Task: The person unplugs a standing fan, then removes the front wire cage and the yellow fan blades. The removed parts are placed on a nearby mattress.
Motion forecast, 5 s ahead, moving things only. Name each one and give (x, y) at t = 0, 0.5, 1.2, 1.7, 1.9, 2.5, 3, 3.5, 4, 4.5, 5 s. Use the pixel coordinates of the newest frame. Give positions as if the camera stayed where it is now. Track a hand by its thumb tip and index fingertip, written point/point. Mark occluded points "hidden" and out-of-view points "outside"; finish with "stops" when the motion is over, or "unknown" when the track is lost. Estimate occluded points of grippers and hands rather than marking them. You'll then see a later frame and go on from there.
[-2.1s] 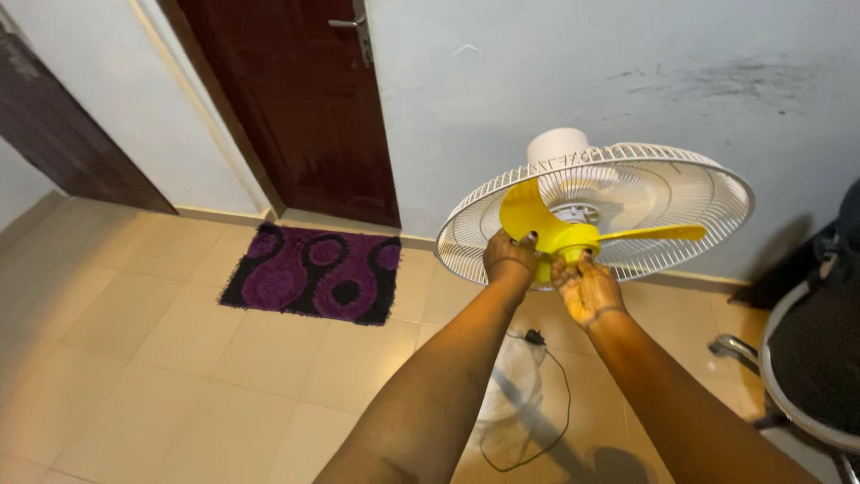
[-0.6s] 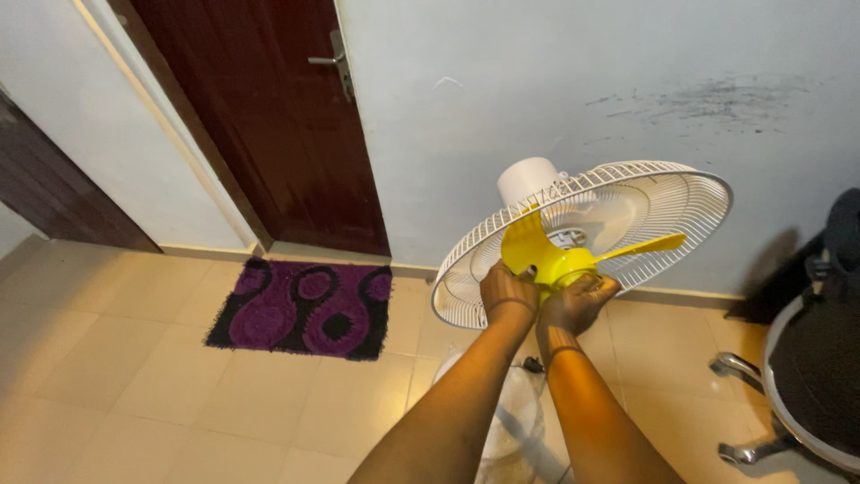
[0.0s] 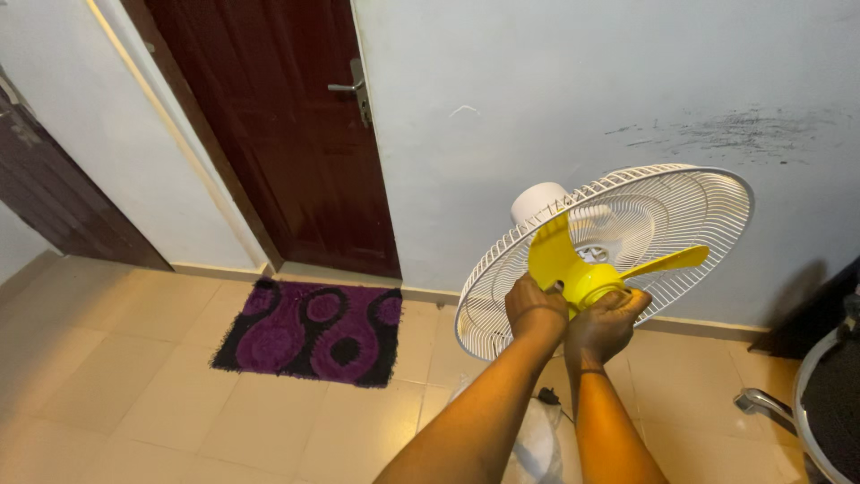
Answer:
white standing fan: (594, 258) (580, 235) (555, 188) (561, 161) (563, 155) (579, 134) (573, 130) (567, 134) (575, 134) (583, 131) (569, 128)
yellow fan blades: (589, 282) (579, 257) (552, 195) (561, 167) (563, 161) (581, 147) (577, 147) (573, 148) (583, 147) (589, 146) (574, 142)
yellow blade cap nut: (602, 296) (590, 268) (569, 215) (570, 189) (571, 184) (588, 156) (583, 148) (576, 148) (588, 148) (591, 145) (579, 143)
left hand: (556, 283)/(545, 285) (548, 259)/(527, 251) (502, 195)/(500, 170) (488, 161)/(493, 149) (494, 160)/(494, 145) (540, 149)/(522, 145) (560, 145)/(555, 153) (556, 143)/(549, 149) (567, 145)/(564, 153) (571, 144)/(569, 144) (560, 138)/(558, 143)
right hand: (621, 292)/(627, 290) (599, 260)/(613, 264) (574, 209)/(589, 215) (573, 182)/(582, 189) (575, 178)/(585, 184) (593, 149)/(600, 156) (591, 138)/(600, 143) (581, 139)/(595, 142) (595, 142)/(607, 138) (597, 140)/(608, 134) (587, 138)/(592, 133)

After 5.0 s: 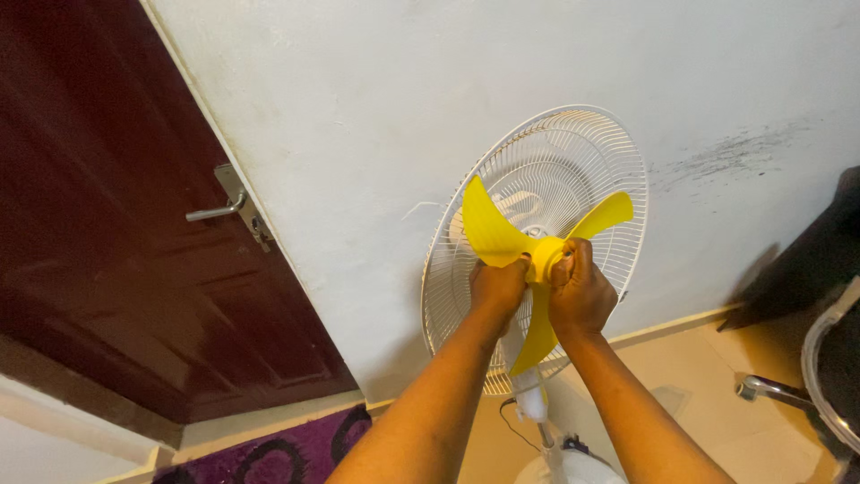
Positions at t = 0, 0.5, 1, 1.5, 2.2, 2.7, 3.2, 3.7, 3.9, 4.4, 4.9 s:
white standing fan: (533, 241) (534, 240) (534, 245) (528, 246) (531, 248) (544, 249) (543, 249) (552, 247) (563, 245) (576, 262) (605, 278)
yellow fan blades: (544, 255) (546, 254) (547, 260) (541, 260) (544, 262) (556, 266) (555, 266) (563, 264) (573, 264) (591, 283) (620, 302)
yellow blade cap nut: (556, 262) (557, 263) (559, 268) (554, 268) (555, 271) (567, 275) (569, 278) (575, 278) (581, 274) (587, 287) (612, 302)
left hand: (526, 256)/(520, 257) (524, 257)/(517, 249) (527, 267)/(519, 274) (525, 268)/(527, 277) (526, 273)/(517, 271) (537, 270)/(530, 278) (536, 270)/(533, 270) (543, 266)/(543, 269) (550, 265)/(548, 269) (566, 284)/(560, 276) (598, 303)/(587, 297)
right hand: (566, 256)/(569, 245) (557, 258)/(580, 250) (570, 262)/(580, 245) (557, 264)/(576, 247) (574, 262)/(581, 263) (578, 266)/(595, 252) (581, 265)/(588, 279) (592, 266)/(580, 286) (591, 265)/(601, 279) (605, 283)/(605, 298) (634, 304)/(631, 316)

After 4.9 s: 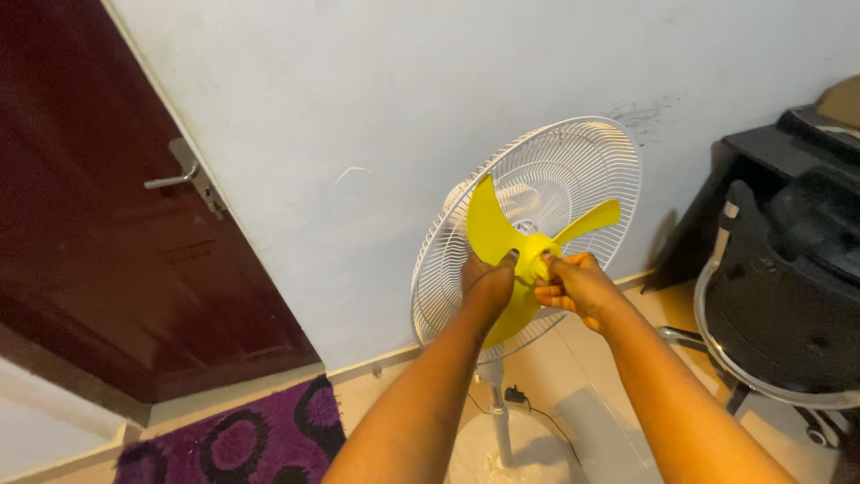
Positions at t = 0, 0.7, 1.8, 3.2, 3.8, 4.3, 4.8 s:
white standing fan: (524, 234) (559, 245) (575, 327) (540, 381) (525, 367) (524, 346) (493, 330)
yellow fan blades: (533, 251) (570, 266) (594, 358) (527, 397) (539, 387) (514, 366) (503, 353)
yellow blade cap nut: (544, 263) (564, 272) (565, 342) (522, 405) (527, 381) stops
left hand: (513, 253)/(507, 250) (550, 267)/(539, 259) (570, 369)/(562, 365) (502, 405)/(486, 400) (522, 403)/(510, 398) (501, 383)/(490, 380) (506, 375)/(477, 368)
right hand: (551, 256)/(552, 269) (581, 269)/(564, 279) (598, 351)/(581, 361) (589, 467)/(580, 449) (634, 311)/(606, 303) (517, 286)/(487, 269) (463, 289)/(441, 281)

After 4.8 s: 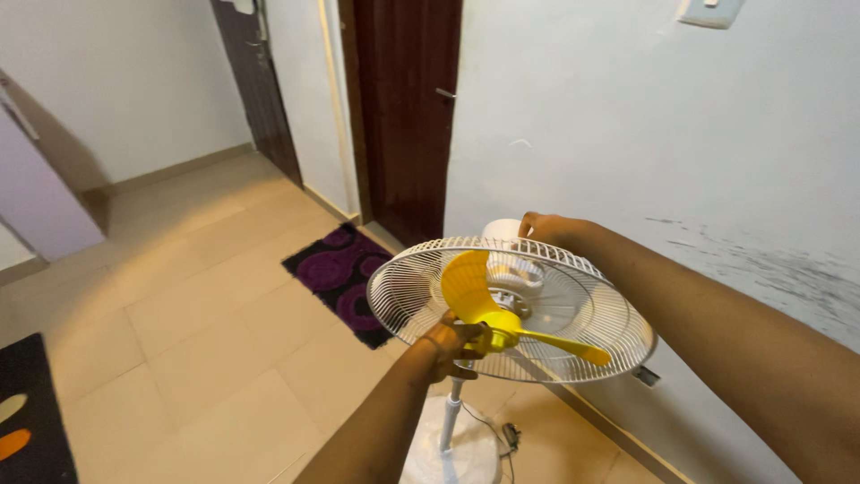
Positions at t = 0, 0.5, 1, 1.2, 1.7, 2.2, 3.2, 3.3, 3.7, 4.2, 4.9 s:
white standing fan: (508, 304) (507, 308) (468, 309) (439, 309) (354, 308) (267, 309) (234, 283) (244, 280) (236, 281) (253, 275) (252, 261)
yellow fan blades: (500, 324) (497, 331) (456, 324) (425, 329) (334, 332) (247, 331) (222, 303) (233, 302) (231, 304) (244, 300) (251, 277)
yellow blade cap nut: (497, 339) (497, 339) (455, 339) (421, 344) (327, 348) (238, 349) (213, 318) (226, 315) (224, 318) (240, 311) (261, 292)
left hand: (482, 330)/(477, 317) (489, 341)/(470, 320) (433, 323)/(436, 316) (420, 340)/(399, 320) (324, 341)/(311, 321) (235, 342)/(223, 327) (210, 317)/(194, 307) (219, 313)/(204, 303) (217, 316)/(204, 304) (231, 309)/(220, 283) (251, 287)/(228, 270)
right hand: (508, 255)/(509, 246) (489, 266)/(483, 268) (440, 253)/(437, 256) (396, 253)/(400, 263) (312, 247)/(315, 249) (232, 256)/(239, 261) (189, 246)/(192, 250) (195, 237)/(197, 245) (179, 240)/(183, 241) outside (279, 273)/(287, 255)

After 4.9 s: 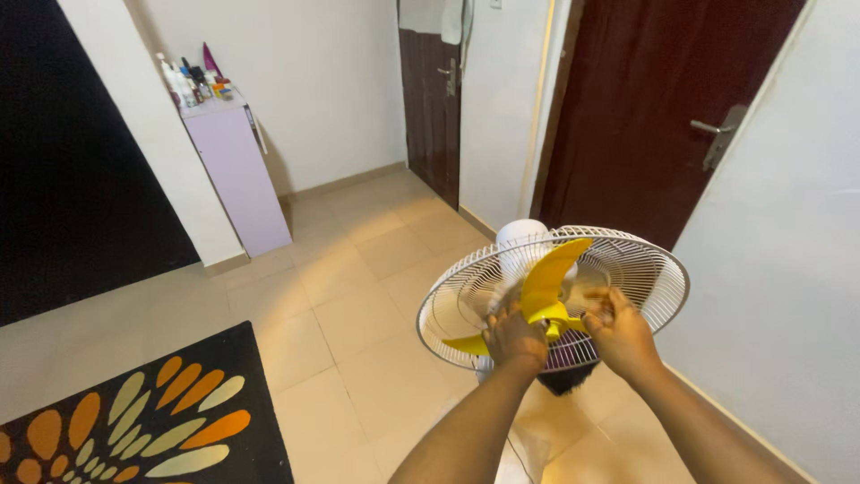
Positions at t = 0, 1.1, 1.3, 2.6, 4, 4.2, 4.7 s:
white standing fan: (548, 296) (529, 262) (525, 260) (535, 256) (534, 265) stops
yellow fan blades: (546, 312) (534, 279) (531, 277) (541, 276) stops
yellow blade cap nut: (552, 329) (537, 291) (533, 291) (545, 289) (545, 293) (545, 291) (554, 290)
left hand: (543, 323)/(515, 300) (528, 280)/(514, 266) (527, 276)/(511, 265) (537, 280)/(524, 273) (537, 289)/(526, 283) stops
right hand: (587, 315)/(591, 296) (541, 281)/(534, 292) (534, 280)/(530, 289) (550, 284)/(540, 289) (549, 287)/(542, 290) (545, 285)/(539, 289) (546, 290)/(558, 290)

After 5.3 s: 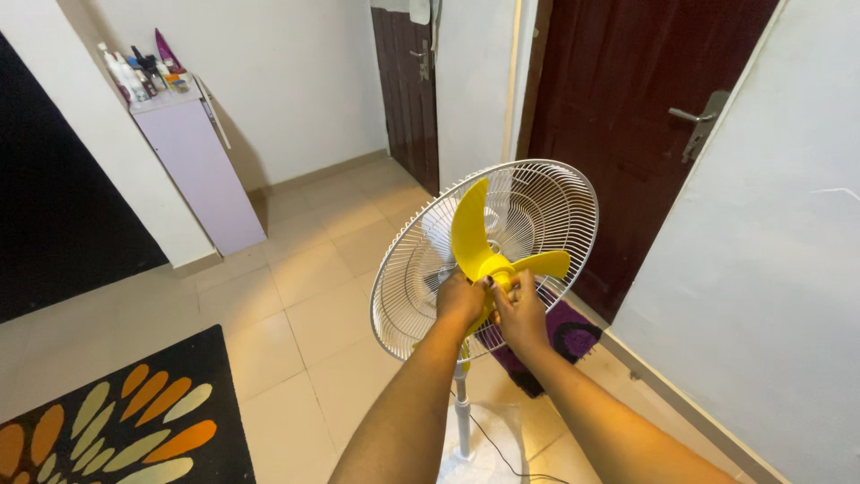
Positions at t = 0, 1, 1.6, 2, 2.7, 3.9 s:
white standing fan: (485, 257) (493, 259) (505, 261) (509, 260) (498, 256) (489, 244)
yellow fan blades: (496, 270) (502, 273) (515, 279) (518, 276) (507, 272) (498, 259)
yellow blade cap nut: (503, 281) (507, 285) (521, 291) (522, 291) (511, 283) (503, 272)
left hand: (487, 278)/(474, 272) (493, 285)/(482, 272) (505, 288)/(487, 270) (509, 287)/(492, 268) (498, 279)/(482, 262) (489, 265)/(476, 257)
right hand: (495, 286)/(509, 282) (507, 283)/(507, 293) (524, 280)/(512, 294) (536, 283)/(514, 307) (514, 283)/(510, 302) (514, 268)/(504, 280)

